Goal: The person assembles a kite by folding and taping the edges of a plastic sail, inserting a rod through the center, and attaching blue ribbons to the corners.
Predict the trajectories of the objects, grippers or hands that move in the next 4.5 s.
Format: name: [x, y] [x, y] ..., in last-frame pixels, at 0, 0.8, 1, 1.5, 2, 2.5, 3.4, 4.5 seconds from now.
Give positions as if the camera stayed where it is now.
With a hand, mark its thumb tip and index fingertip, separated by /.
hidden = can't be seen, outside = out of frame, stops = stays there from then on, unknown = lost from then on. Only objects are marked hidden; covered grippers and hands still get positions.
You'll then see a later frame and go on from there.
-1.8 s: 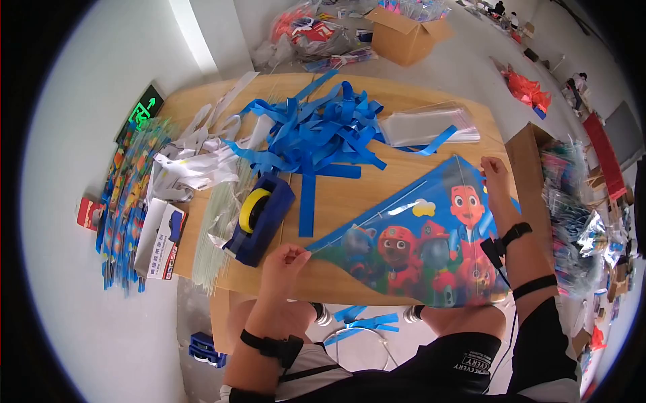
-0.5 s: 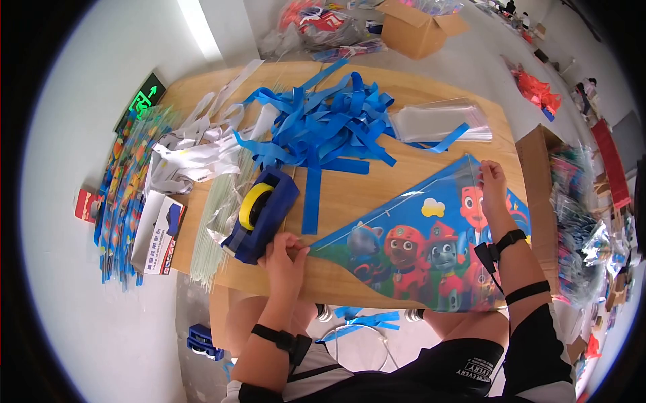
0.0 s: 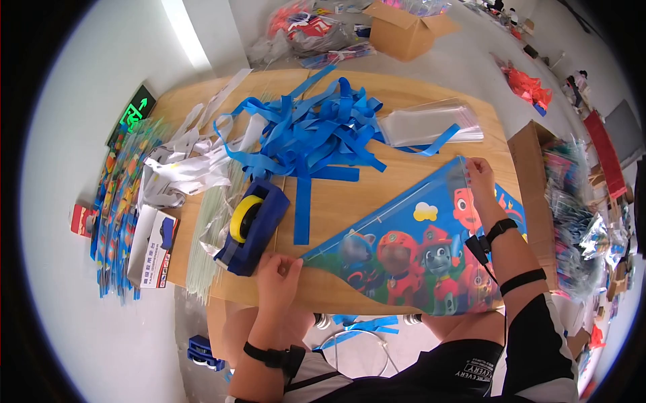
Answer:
long strip of clear tape: [388, 210] [385, 211] [384, 211] [383, 212] [383, 211] [384, 211] [385, 210] [377, 218]
left hand: [298, 263]/[292, 266] [300, 261]/[294, 260] [299, 258]/[293, 261] [303, 263]/[288, 253] [304, 263]/[291, 253] [305, 263]/[293, 254] [306, 263]/[295, 256] [286, 264]/[288, 260]
right hand: [467, 159]/[466, 162] [455, 161]/[458, 164] [455, 161]/[459, 164] [451, 163]/[455, 164] [452, 163]/[455, 165] [450, 163]/[454, 167] [449, 165]/[459, 161] [352, 283]/[344, 270]

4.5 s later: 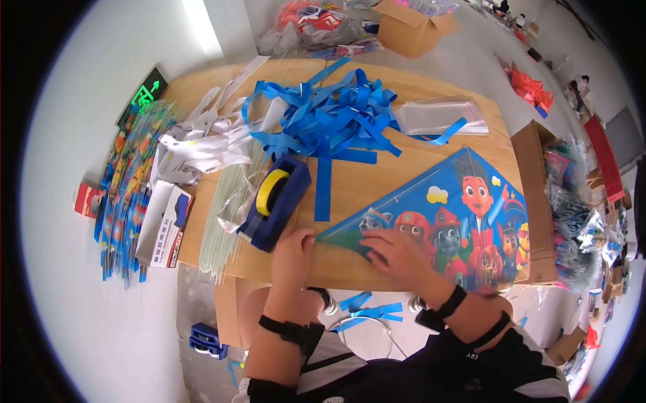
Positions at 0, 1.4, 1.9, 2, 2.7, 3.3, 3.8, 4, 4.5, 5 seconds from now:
left hand: [309, 239]/[311, 234] [320, 238]/[324, 233] [325, 236]/[317, 222] [325, 237]/[318, 223] [326, 237]/[325, 230] [325, 238]/[324, 231] [321, 236]/[322, 231] [316, 238]/[320, 230] [312, 249]/[323, 237] [319, 236]/[314, 235]
right hand: [373, 257]/[366, 243] [341, 241]/[345, 236] [340, 239]/[344, 236] [340, 239]/[344, 236] [340, 239]/[343, 236] [341, 239]/[343, 235] [339, 238]/[340, 235] [339, 246]/[339, 240] [341, 267]/[337, 237] [343, 275]/[337, 244]

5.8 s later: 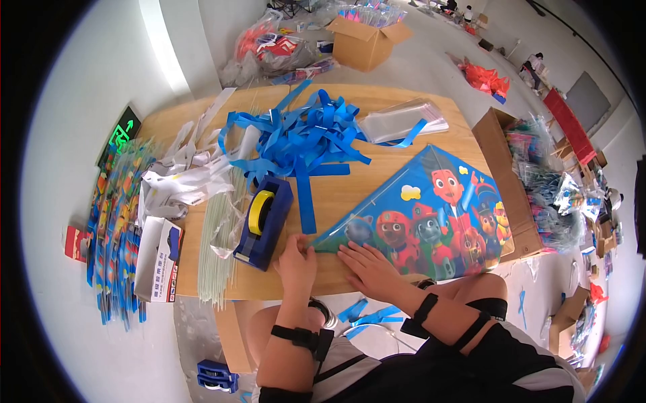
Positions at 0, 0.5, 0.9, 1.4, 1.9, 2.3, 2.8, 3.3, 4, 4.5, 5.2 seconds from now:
left hand: [311, 250]/[305, 239] [342, 261]/[339, 239] [350, 271]/[334, 243] [332, 271]/[318, 250] [363, 251]/[352, 224] [364, 252]/[351, 223] [362, 252]/[351, 223] [361, 251]/[351, 224] [228, 239]/[224, 231] [228, 217]/[247, 236] [242, 267]/[238, 269]
right hand: [350, 277]/[341, 253] [343, 255]/[338, 229] [354, 247]/[347, 223] [370, 234]/[367, 209] [372, 233]/[374, 205] [388, 209]/[391, 185] [416, 176]/[419, 157] [421, 184]/[423, 161] [485, 307]/[481, 300] [491, 301]/[486, 297] [486, 301]/[483, 297]

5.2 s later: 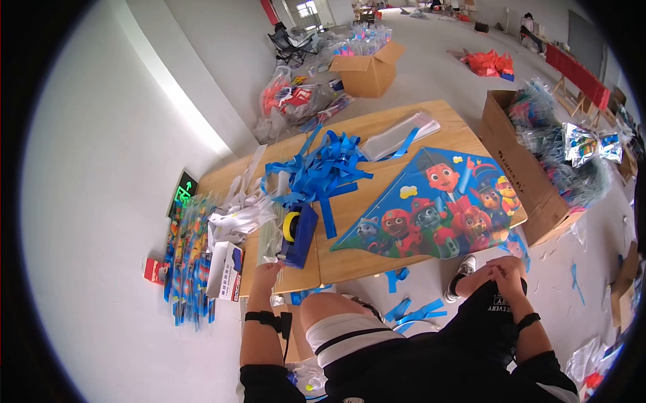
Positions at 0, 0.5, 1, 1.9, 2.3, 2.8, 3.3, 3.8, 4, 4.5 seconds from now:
short piece of clear tape: [281, 263] [277, 270] [389, 267] [378, 230] [369, 205] stops
left hand: [282, 263]/[281, 267] [281, 271]/[282, 270] [351, 261]/[393, 252] [374, 223]/[373, 224] [363, 198]/[365, 200] [371, 208]/[367, 209] [371, 207]/[366, 208] [370, 207]/[365, 207] [369, 207]/[364, 206] [372, 221]/[375, 213]
right hand: [494, 269]/[489, 266] [492, 271]/[489, 268] [392, 265]/[388, 259] [385, 231]/[386, 232] [374, 208]/[377, 206] [379, 209]/[384, 214] [380, 210]/[384, 216] [383, 211]/[390, 215] [378, 213]/[389, 217] [396, 228]/[403, 229]

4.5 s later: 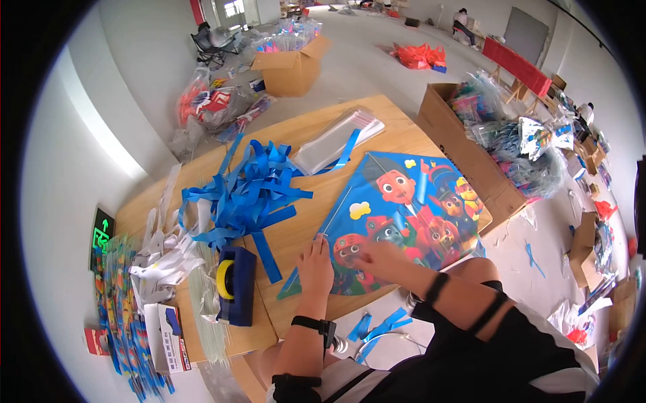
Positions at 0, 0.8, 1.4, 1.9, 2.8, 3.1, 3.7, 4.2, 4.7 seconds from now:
short piece of clear tape: hidden hidden hidden [215, 323] [347, 353] [422, 337] [399, 301] [362, 265] [330, 229]
left hand: [323, 255]/[325, 243] [236, 304]/[236, 301] [206, 293]/[225, 304] [211, 321]/[215, 324] [292, 363]/[351, 330] [363, 344]/[422, 315] [381, 299]/[386, 289] [351, 264]/[352, 265] [325, 226]/[318, 228]
right hand: [358, 263]/[365, 261] [478, 276]/[476, 282] [475, 278]/[472, 283] [470, 276]/[468, 283] [439, 316]/[430, 298] [428, 327]/[419, 322] [410, 309]/[412, 304] [365, 267]/[372, 268] [336, 229]/[344, 237]

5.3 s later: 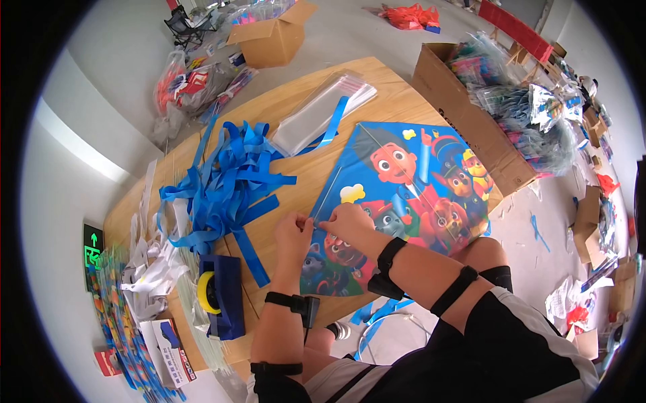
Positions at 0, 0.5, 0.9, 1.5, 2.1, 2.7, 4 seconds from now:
blue cartoon-print kite sail: [381, 209] [381, 209] [381, 209] [381, 209] [378, 205] [389, 208] [383, 298]
left hand: [311, 220]/[305, 224] [311, 221]/[305, 226] [302, 222]/[298, 215] [331, 242]/[322, 225] [287, 284]/[270, 279] [286, 289]/[279, 289] [328, 369]/[320, 366]
right hand: [323, 226]/[333, 231] [322, 228]/[335, 225] [322, 228]/[343, 224] [440, 255]/[436, 252] [490, 263]/[486, 270] [490, 266]/[486, 274] [483, 270]/[480, 279]

